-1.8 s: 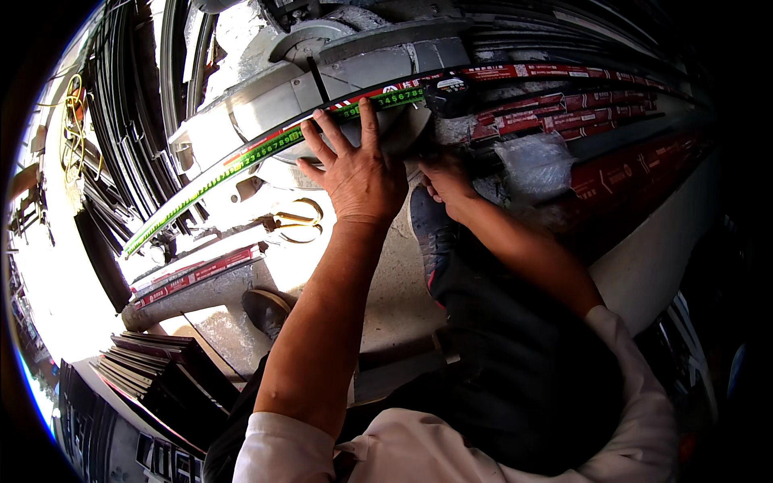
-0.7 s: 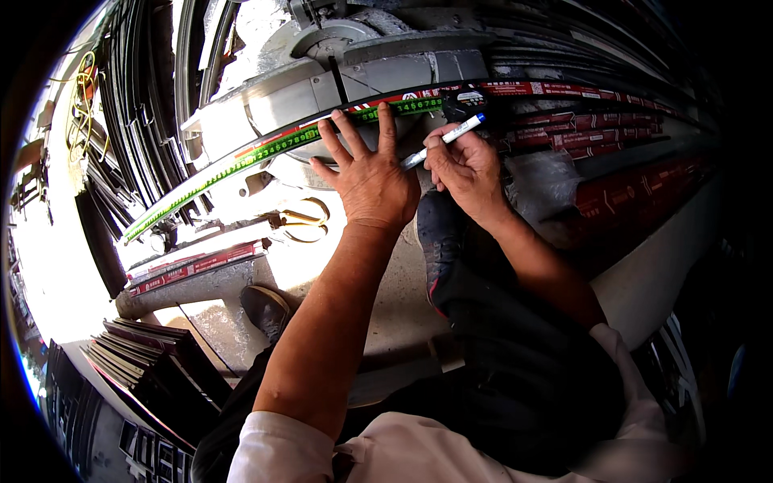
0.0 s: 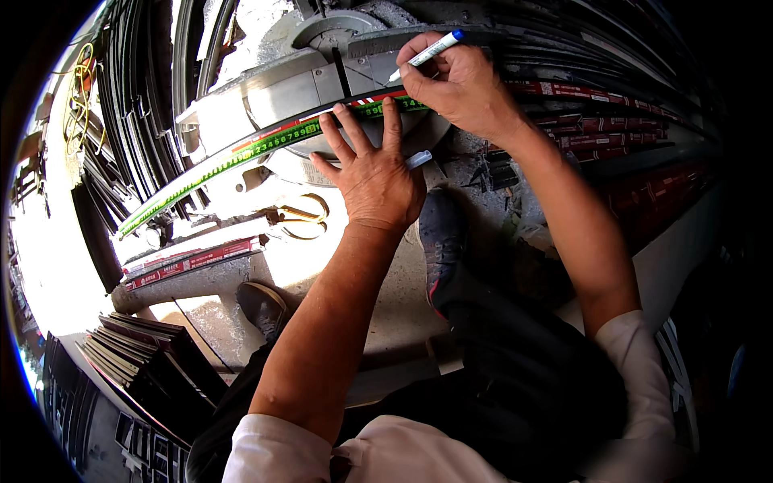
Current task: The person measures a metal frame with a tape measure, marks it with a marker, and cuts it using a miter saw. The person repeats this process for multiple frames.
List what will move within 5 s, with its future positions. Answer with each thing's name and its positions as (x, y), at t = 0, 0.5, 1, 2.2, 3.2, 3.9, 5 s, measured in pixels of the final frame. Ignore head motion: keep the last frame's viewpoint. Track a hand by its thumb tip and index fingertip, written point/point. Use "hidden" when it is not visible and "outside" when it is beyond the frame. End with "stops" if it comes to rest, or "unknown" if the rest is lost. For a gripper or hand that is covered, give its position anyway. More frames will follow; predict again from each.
white marker with blue end: (428, 54) (412, 62) (410, 64) (410, 65) (409, 65) (410, 63) (487, 120)
right hand: (402, 73)/(402, 66) (393, 82)/(392, 75) (394, 85)/(391, 77) (394, 86)/(391, 78) (391, 85)/(390, 78) (392, 83)/(389, 77) (460, 128)/(462, 124)

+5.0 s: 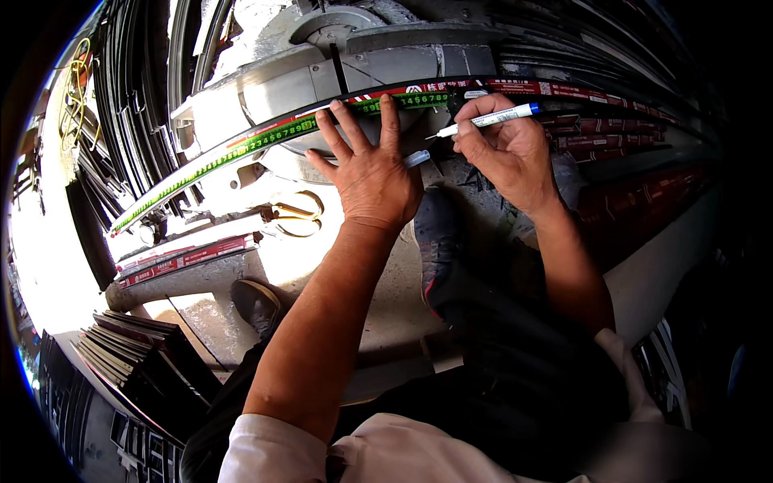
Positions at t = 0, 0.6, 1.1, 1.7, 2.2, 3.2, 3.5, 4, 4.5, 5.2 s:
white marker with blue end: (486, 120) (452, 141) (453, 141) (446, 171) (435, 173) hidden hidden hidden hidden hidden
black tape measure with green blade: (469, 101) (469, 101) (469, 101) (469, 101) (469, 101) (468, 109) (466, 117) (448, 190) (444, 195) (462, 177)
left hand: (402, 161)/(386, 97) (408, 162)/(386, 97) (417, 157)/(386, 97) (402, 162)/(386, 97) (401, 164)/(383, 97) (404, 163)/(385, 98) (395, 160)/(372, 99) (263, 163)/(241, 127) (190, 189)/(177, 161) (193, 183)/(187, 163)
right hand: (458, 127)/(460, 123) (429, 152)/(431, 151) (423, 150)/(420, 152) (426, 178)/(427, 178) (414, 184)/(413, 189) (452, 118)/(464, 82) (454, 123)/(461, 89) (438, 196)/(440, 169) (435, 205)/(438, 179) (543, 103)/(537, 67)

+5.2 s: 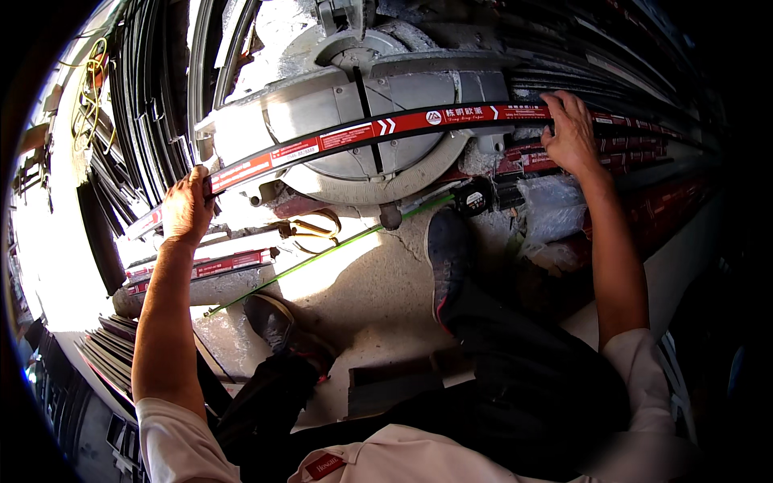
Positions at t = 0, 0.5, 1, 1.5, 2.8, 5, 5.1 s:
long metal frame bar with red label film: (397, 123) (397, 124) (380, 108) (369, 97) (362, 96) stops
left hand: (209, 196)/(204, 175) (206, 194)/(202, 173) (193, 180)/(189, 163) (202, 166)/(197, 144) (212, 156)/(208, 150) (215, 148)/(209, 146) (214, 145)/(208, 141)
right hand: (550, 126)/(545, 91) (543, 123)/(544, 101) (536, 108)/(536, 89) (527, 100)/(528, 79) (520, 96)/(522, 60) (509, 92)/(506, 54) (509, 91)/(507, 54)

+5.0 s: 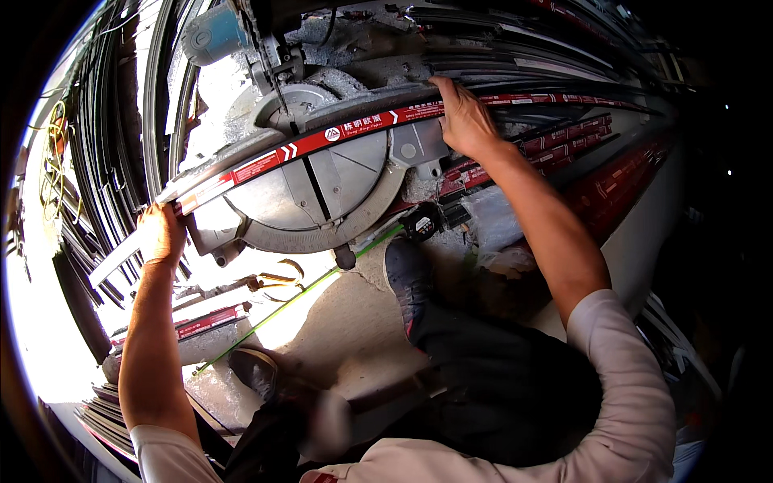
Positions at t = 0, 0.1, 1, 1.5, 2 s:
long metal frame bar with red label film: (300, 146) (299, 144) (308, 137) (313, 136) (317, 133)
right hand: (441, 113)/(433, 78) (441, 113)/(433, 78) (444, 94)/(455, 57) unknown

